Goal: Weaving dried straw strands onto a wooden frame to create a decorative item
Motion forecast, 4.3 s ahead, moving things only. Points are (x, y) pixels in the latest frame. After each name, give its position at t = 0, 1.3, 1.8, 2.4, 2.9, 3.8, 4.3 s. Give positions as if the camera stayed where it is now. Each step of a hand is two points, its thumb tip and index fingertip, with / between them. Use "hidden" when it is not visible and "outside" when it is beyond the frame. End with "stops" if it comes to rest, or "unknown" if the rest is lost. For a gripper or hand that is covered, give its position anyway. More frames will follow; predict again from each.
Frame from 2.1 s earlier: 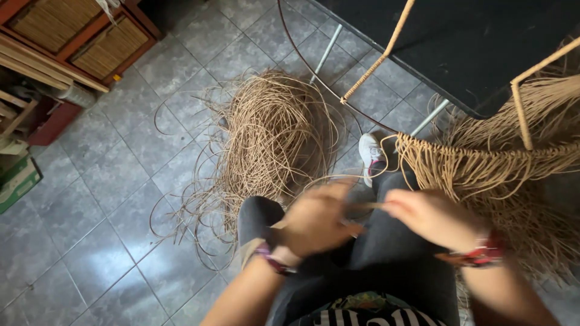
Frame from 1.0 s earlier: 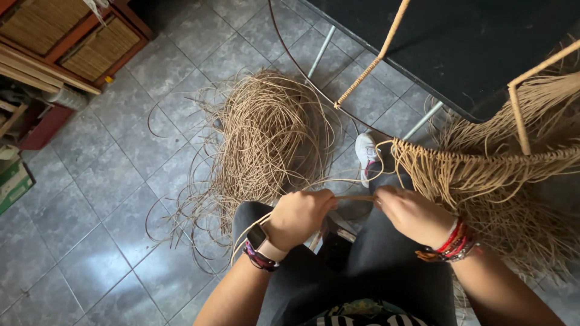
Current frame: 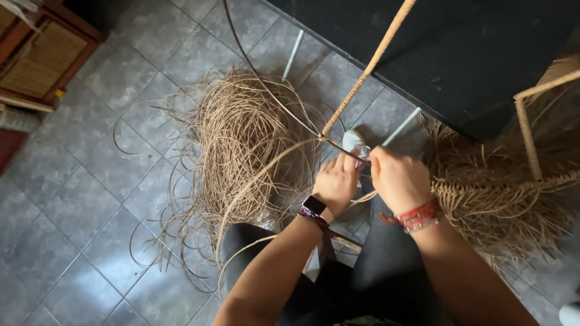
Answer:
tan straw strand: (304, 145) (366, 181) (363, 195) (367, 192) (365, 192) (366, 199) (358, 193)
round straw-fringed frame: (417, 177) (432, 186) stops
left hand: (357, 168)/(359, 151) (380, 223)/(371, 214) (369, 222)/(373, 221) (376, 229)/(387, 232) (374, 237)/(369, 241) (361, 241)/(360, 230) (378, 186)/(372, 186)
right hand: (374, 160)/(379, 156) (384, 202)/(375, 203) (375, 202)/(375, 201) (377, 197)/(371, 205) (377, 199)/(372, 200) (386, 196)/(377, 196) (390, 199)/(381, 192)

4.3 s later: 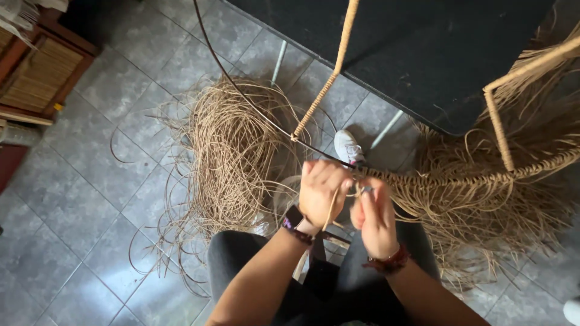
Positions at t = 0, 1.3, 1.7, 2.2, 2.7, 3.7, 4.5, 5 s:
tan straw strand: hidden hidden hidden hidden hidden (227, 172) (242, 207) (292, 318)
left hand: (351, 182)/(349, 182) (316, 115)/(327, 146) (345, 215)/(342, 231) (350, 205)/(366, 200) (333, 208)/(341, 203) (207, 204)/(216, 194) (234, 226)/(247, 232) (214, 228)/(231, 238)
right hand: (367, 195)/(359, 188) (345, 208)/(344, 229) (337, 235)/(337, 244) (351, 169)/(354, 165) (356, 173)/(355, 165) (222, 164)/(227, 162) (237, 223)/(234, 208) (281, 239)/(276, 258)

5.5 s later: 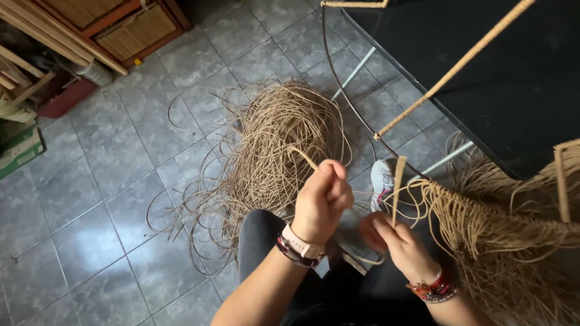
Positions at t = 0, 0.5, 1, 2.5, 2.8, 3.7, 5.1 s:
tan straw strand: (367, 260) (374, 281) (386, 285) (413, 235) (416, 213) (419, 229) (421, 200)
left hand: (336, 173)/(352, 176) (361, 198)/(372, 190) (377, 220)/(390, 204) (398, 241)/(397, 245) (421, 184)/(435, 185) (438, 238)/(419, 232) (360, 193)/(352, 192)
right hand: (378, 220)/(363, 228) (395, 231)/(381, 236) (394, 234)/(383, 239) (435, 193)/(408, 202) (395, 226)/(386, 233) (428, 238)/(421, 243) (498, 236)/(492, 239)

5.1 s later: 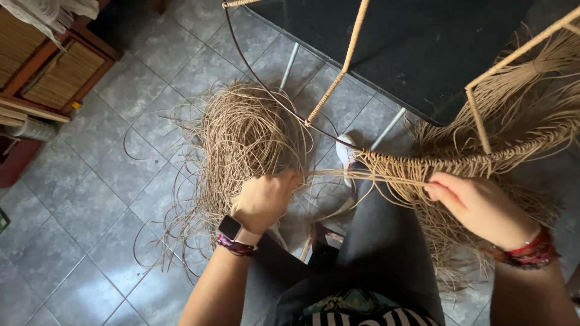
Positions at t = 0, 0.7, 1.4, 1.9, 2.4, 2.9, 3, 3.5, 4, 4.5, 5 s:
tan straw strand: (358, 176) (303, 217) (343, 174) (300, 152) (305, 133) (324, 142) (321, 142) (345, 158) (347, 174) (348, 177) (346, 184)
left hand: (304, 185)/(299, 185) (366, 216)/(365, 198) (310, 176)/(308, 176) (335, 178)/(340, 170) (340, 159)/(338, 156) (354, 165)/(354, 168) (357, 155)/(353, 154) (352, 182)/(346, 175) (351, 189)/(350, 180) (342, 235)/(341, 242) (351, 227)/(348, 227)
right hand: (427, 191)/(425, 194) (373, 206)/(363, 197) (384, 184)/(376, 179) (370, 150)/(364, 145) (349, 151)/(349, 132) (354, 183)/(351, 182) (351, 178)/(355, 177) (356, 177)/(353, 177) (356, 171)/(356, 169) (355, 167)/(351, 170) (354, 167)/(349, 173)

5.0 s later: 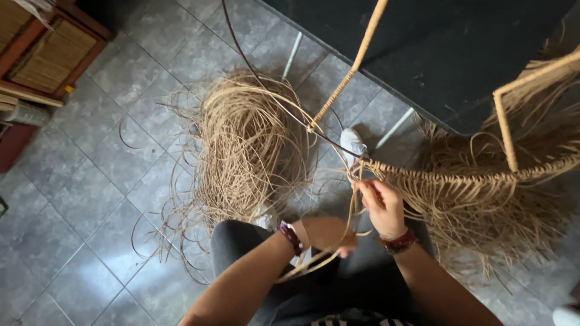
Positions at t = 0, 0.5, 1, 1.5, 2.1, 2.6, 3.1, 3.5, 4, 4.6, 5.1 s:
tan straw strand: (352, 199) (350, 205) (351, 204) (348, 193) (346, 158) (353, 157) (345, 200) (348, 183) (360, 183) stops
round straw-fringed frame: (408, 173) (408, 173) (408, 173) (408, 173) (408, 173) (408, 173) (408, 173) (405, 176) (415, 176) (419, 166) (419, 166)
left hand: (354, 246)/(352, 246) (361, 229)/(351, 237) (351, 201)/(345, 207) (362, 187)/(365, 178) (360, 121)/(365, 125) (362, 113)/(363, 118) (346, 200)/(352, 206) (345, 194)/(356, 188) (370, 211)/(375, 207) (237, 177)/(242, 171) (231, 179)/(239, 172)
right hand: (360, 183)/(355, 188) (359, 182)/(354, 185) (364, 183)/(359, 187) (370, 192)/(361, 188) (363, 196)/(362, 197) (359, 207)/(359, 207) (341, 223)/(340, 219) (352, 162)/(354, 153) (366, 177)/(366, 169) (263, 173)/(261, 170) (247, 164)/(252, 159)

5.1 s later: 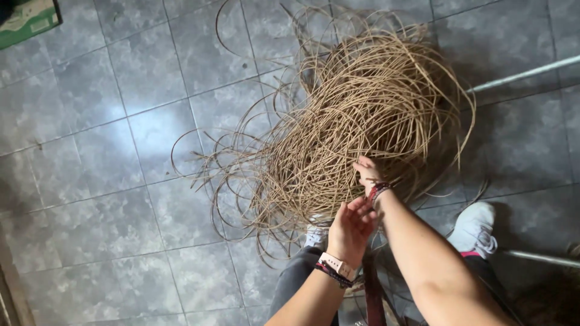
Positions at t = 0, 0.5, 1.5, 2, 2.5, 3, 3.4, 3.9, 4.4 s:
tan straw strand: (359, 165) (394, 251) outside outside outside outside outside outside outside
left hand: (345, 202)/(361, 201) (371, 222)/(394, 223) outside outside outside outside outside outside outside
right hand: (353, 162)/(358, 156) (405, 270)/(398, 261) outside outside outside outside outside outside outside

